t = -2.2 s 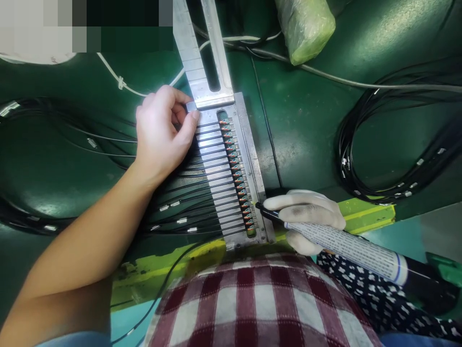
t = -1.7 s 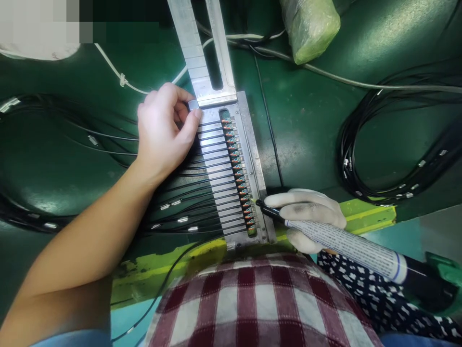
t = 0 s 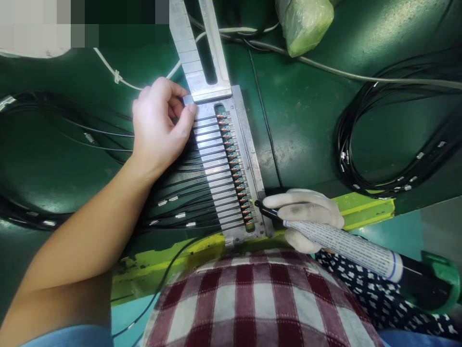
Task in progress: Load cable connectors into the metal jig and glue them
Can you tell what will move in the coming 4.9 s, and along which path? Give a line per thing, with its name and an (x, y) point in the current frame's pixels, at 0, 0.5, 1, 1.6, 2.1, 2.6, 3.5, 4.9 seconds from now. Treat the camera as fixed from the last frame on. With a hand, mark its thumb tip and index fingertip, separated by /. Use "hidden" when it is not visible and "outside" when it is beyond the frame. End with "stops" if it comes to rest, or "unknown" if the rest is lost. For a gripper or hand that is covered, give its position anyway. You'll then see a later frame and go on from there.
glue dispenser syringe: (355, 250) (365, 263) (356, 262) (359, 265) (357, 263) (357, 260) (358, 274) (359, 274)
right hand: (283, 221)/(278, 220) (288, 231)/(286, 230) (283, 232)/(283, 230) (285, 235)/(283, 234) (284, 234)/(282, 231) (284, 229)/(281, 231) (284, 239)/(284, 237) (285, 241)/(284, 237)

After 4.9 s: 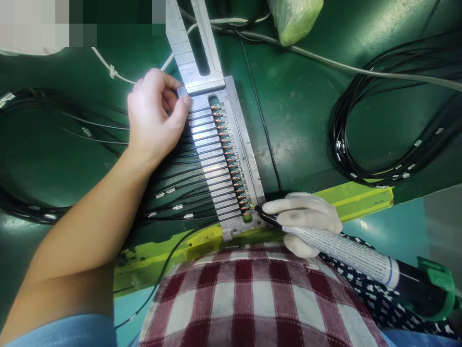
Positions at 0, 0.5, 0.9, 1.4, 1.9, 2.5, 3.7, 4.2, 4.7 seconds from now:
glue dispenser syringe: (352, 254) (350, 252) (353, 271) (352, 267) (354, 270) (350, 265) (356, 276) (356, 276) (354, 272)
right hand: (281, 228)/(279, 223) (280, 224)/(278, 222) (281, 238)/(281, 236) (279, 236)/(280, 230) (280, 241)/(281, 232) (280, 233)/(280, 229) (285, 243)/(283, 241) (284, 243)/(282, 240) (282, 241)/(283, 235)

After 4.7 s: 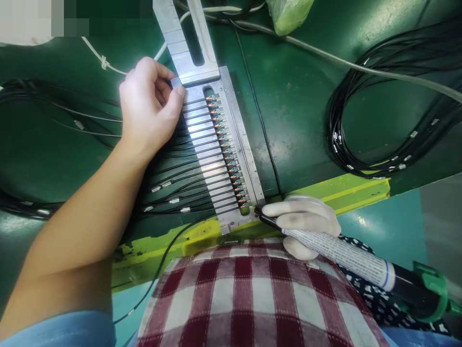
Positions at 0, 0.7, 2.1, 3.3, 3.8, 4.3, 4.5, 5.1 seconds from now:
glue dispenser syringe: (350, 257) (353, 260) (354, 260) outside hidden (329, 108) (304, 149) outside
tape-wrapped tube holder: (289, 12) (289, 12) (289, 12) outside (218, 177) (233, 192) (251, 189) (309, 6)
hinged metal jig: (222, 149) (223, 149) (223, 149) (248, 194) stops
left hand: (181, 97)/(176, 84) (184, 96)/(176, 85) (190, 88)/(169, 80) (287, 32)/outside (210, 223)/(210, 188) (197, 248)/(230, 246) (215, 251)/(260, 262) (159, 141)/(149, 105)
right hand: (279, 231)/(280, 224) (281, 233)/(280, 229) (281, 232)/(278, 227) outside unknown

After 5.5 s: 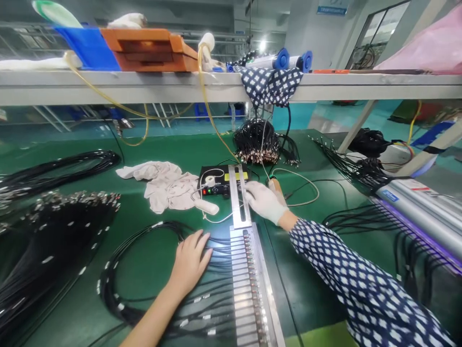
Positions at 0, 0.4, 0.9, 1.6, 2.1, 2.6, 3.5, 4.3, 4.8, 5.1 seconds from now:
hinged metal jig: (252, 287) (244, 275) (252, 289) (252, 286) (251, 290) (262, 281) (306, 320) (365, 196) (339, 184) (337, 187)
bundle of black cables: (165, 280) (165, 280) (165, 280) (165, 280) (173, 281) (188, 290) (176, 316) (299, 199) (291, 189) (291, 190)
left hand: (209, 249)/(210, 236) (209, 248)/(210, 235) (210, 248)/(208, 231) outside outside outside unknown
right hand: (246, 192)/(243, 188) (227, 166)/(231, 162) outside (284, 338)/(272, 315) (269, 321)/(263, 315) (284, 317)/(282, 315) outside/(325, 327) (387, 200)/(378, 201) (350, 198)/(354, 197) (371, 192)/(375, 193)

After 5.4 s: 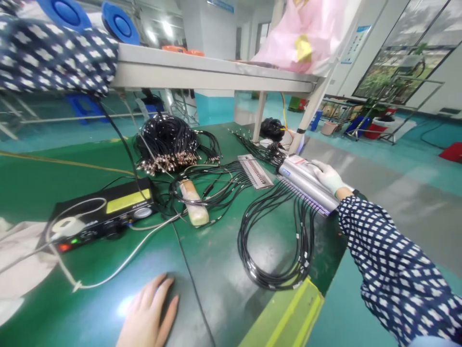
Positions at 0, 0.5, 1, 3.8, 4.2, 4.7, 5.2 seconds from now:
hinged metal jig: (303, 197) (303, 197) (303, 197) (303, 197) (303, 197) (304, 214) (282, 268)
bundle of black cables: (276, 238) (276, 238) (276, 238) (270, 237) (274, 240) (275, 286) outside
silver UV curing lamp: (312, 183) (275, 174) (258, 163) stops
left hand: (176, 299)/(174, 281) (174, 298)/(174, 281) (171, 299)/(173, 281) (281, 296)/(264, 272) (276, 295)/(263, 273) outside unknown
right hand: (315, 166)/(311, 161) (276, 154)/(275, 153) (253, 147)/(256, 145) (257, 147)/(256, 143) (281, 153)/(287, 145) (320, 229)/(323, 210) (303, 282)/(300, 241)

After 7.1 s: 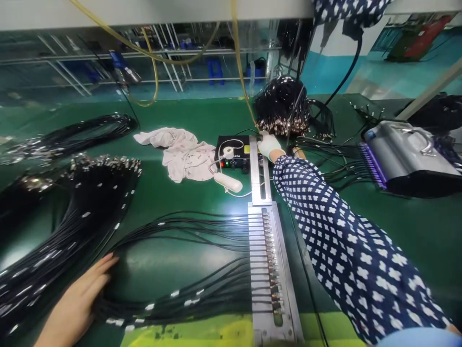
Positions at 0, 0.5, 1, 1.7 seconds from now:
bundle of black cables: hidden (176, 264) (181, 270) (183, 280)
right hand: (259, 143)/(260, 135) (260, 175)/(255, 158) (285, 233)/(278, 227) (282, 233)/(275, 225)

